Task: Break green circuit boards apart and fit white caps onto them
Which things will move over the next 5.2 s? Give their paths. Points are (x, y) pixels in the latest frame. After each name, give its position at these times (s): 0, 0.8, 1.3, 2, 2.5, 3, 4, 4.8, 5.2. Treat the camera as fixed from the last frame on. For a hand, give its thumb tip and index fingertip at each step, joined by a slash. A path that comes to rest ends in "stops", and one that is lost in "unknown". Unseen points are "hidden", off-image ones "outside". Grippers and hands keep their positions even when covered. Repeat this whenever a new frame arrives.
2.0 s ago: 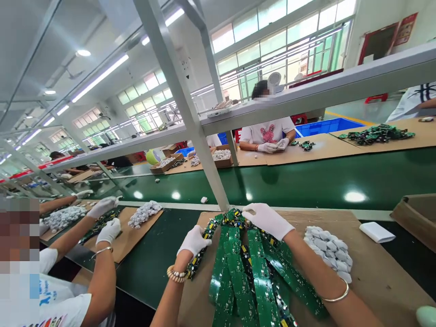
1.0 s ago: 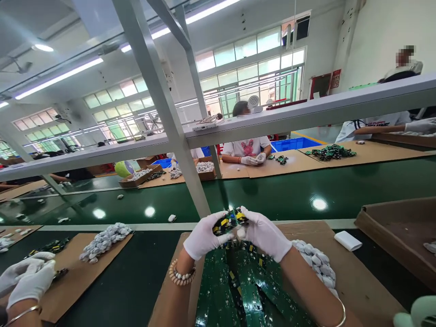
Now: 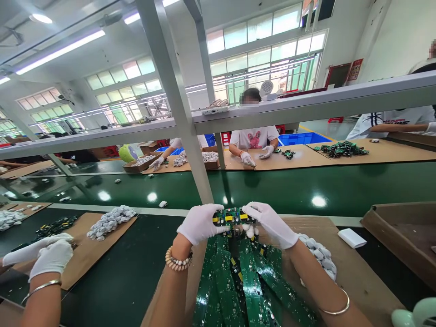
green circuit board strip with yellow components: (233, 217) (224, 214) (239, 223) (222, 208) (217, 209) (212, 206) (243, 225) (221, 222) hidden
left hand: (229, 227)/(225, 207) (222, 222)/(215, 214) (242, 230)/(235, 219) (231, 218)/(220, 206) (223, 207)/(220, 211) (208, 208)/(208, 201) (240, 221)/(242, 218) (223, 221)/(228, 217) (214, 222)/(214, 218)
right hand: (241, 205)/(246, 215) (234, 209)/(241, 219) (236, 211)/(243, 222) (222, 195)/(228, 210) (218, 197)/(223, 211) (232, 212)/(231, 208) (240, 227)/(242, 235) (240, 211)/(248, 227) (228, 230)/(231, 228)

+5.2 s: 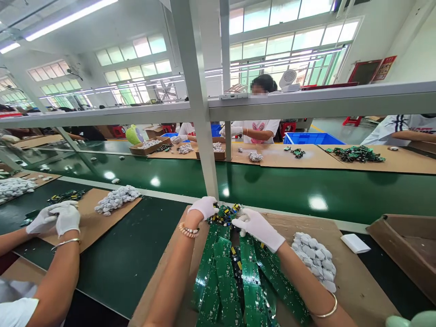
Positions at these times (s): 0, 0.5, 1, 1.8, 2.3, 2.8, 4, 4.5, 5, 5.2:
green circuit board strip: (225, 280) (225, 280) (233, 282) (248, 217) (236, 210) (237, 216) (235, 213) (238, 215) (238, 210) (232, 213)
left hand: (218, 211)/(218, 207) (212, 210)/(214, 202) (223, 206)/(221, 202) (249, 220)/(244, 224) (235, 211)/(230, 214) (242, 223)/(234, 218) (237, 218)/(221, 221) (239, 220)/(234, 218) (242, 209)/(232, 216) (234, 203)/(224, 213)
right hand: (233, 220)/(234, 218) (238, 220)/(237, 224) (231, 268)/(231, 243) (259, 211)/(254, 205) (245, 209)/(240, 201) (237, 218)/(231, 206) (242, 212)/(237, 203) (240, 216)/(234, 217) (240, 212)/(240, 211) (240, 209)/(235, 202)

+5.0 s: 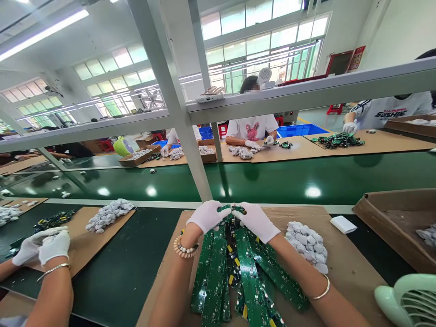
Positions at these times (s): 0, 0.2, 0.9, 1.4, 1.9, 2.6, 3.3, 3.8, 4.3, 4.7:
green circuit board strip: (229, 209) (223, 213) (230, 207) (232, 212) (230, 214) (222, 214) hidden hidden hidden hidden
green circuit board strip: (216, 272) (216, 272) (216, 272) (216, 272) (216, 272) (216, 272) (226, 241) (236, 208) (222, 211) (228, 212)
left hand: (232, 207)/(224, 216) (224, 202)/(216, 213) (231, 208)/(228, 205) (231, 211)/(229, 213) (229, 211)/(225, 213) (220, 221)/(212, 222) (228, 243)/(223, 233) (232, 208)/(225, 218) (225, 212)/(217, 221) (226, 217)/(220, 219)
right hand: (232, 210)/(232, 209) (230, 207)/(226, 202) (232, 206)/(232, 205) (232, 212)/(231, 215) (228, 211)/(229, 215) (228, 219)/(224, 210) (232, 225)/(228, 228) (241, 203)/(240, 208) (227, 227)/(221, 205) (234, 211)/(230, 212)

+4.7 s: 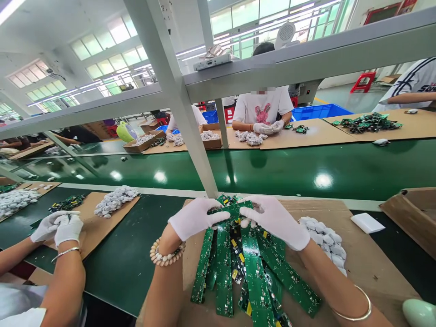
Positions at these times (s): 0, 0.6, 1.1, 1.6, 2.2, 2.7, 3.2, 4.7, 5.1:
green circuit board strip: (233, 212) (229, 210) (232, 211) (234, 203) (235, 208) (238, 203) (226, 205) hidden hidden
green circuit board strip: (202, 264) (202, 264) (202, 264) (202, 264) (202, 264) (202, 264) (202, 264) (228, 241) (220, 221)
left hand: (230, 214)/(223, 214) (226, 207)/(215, 217) (235, 214)/(230, 201) (230, 202)/(223, 215) (242, 208)/(235, 200) (239, 200)/(235, 203) (220, 205)/(215, 201) (220, 224)/(212, 206) (228, 228)/(213, 230)
right hand: (240, 208)/(235, 208) (231, 217)/(231, 202) (239, 209)/(236, 204) (239, 203)/(239, 207) (238, 207)/(232, 199) (242, 203)/(241, 206) (233, 216)/(226, 207) (244, 219)/(234, 210) (248, 208)/(240, 202)

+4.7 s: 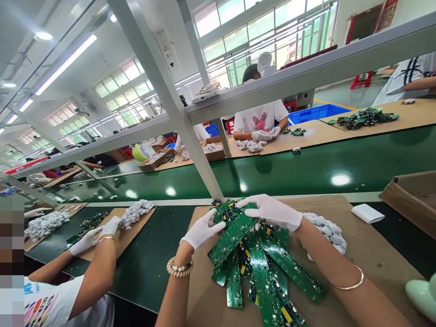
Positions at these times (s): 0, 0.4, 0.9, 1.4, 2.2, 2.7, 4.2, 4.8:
green circuit board strip: (232, 235) (222, 217) (225, 214) (224, 214) (226, 210) (229, 208) stops
left hand: (225, 222)/(218, 208) (230, 222)/(218, 227) (227, 223)/(215, 225) (230, 223)/(217, 224) (228, 216)/(217, 222) (229, 215)/(220, 223) (233, 207)/(222, 219) (206, 174)/(214, 172)
right hand: (243, 213)/(235, 208) (245, 205)/(239, 201) (241, 199)/(236, 195) (231, 214)/(228, 207) (232, 209)/(230, 208) (235, 206)/(234, 208) (234, 205)/(231, 199) (232, 205)/(233, 206)

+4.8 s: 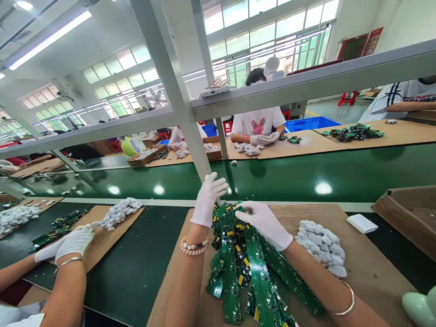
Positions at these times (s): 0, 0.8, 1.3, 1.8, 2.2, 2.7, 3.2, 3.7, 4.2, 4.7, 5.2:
green circuit board strip: (230, 275) (230, 275) (230, 275) (230, 275) (230, 275) (229, 272) (225, 257) (217, 231) (223, 199) (220, 199) (213, 205)
left hand: (208, 175)/(215, 173) (237, 209)/(232, 220) (231, 223)/(225, 217) (216, 240)/(222, 225) (224, 275)/(226, 253) (223, 264)/(217, 243) (214, 279)/(216, 243) (207, 243)/(198, 203) (198, 205)/(190, 182) (207, 193)/(207, 188) (205, 200)/(205, 194)
right hand: (235, 210)/(235, 211) (240, 209)/(242, 214) (235, 220)/(228, 205) (239, 229)/(233, 216) (240, 247)/(231, 239) (238, 233)/(233, 227) (233, 219)/(228, 215) (239, 218)/(236, 217) (246, 197)/(248, 202) (237, 201)/(248, 209) (234, 211)/(233, 201)

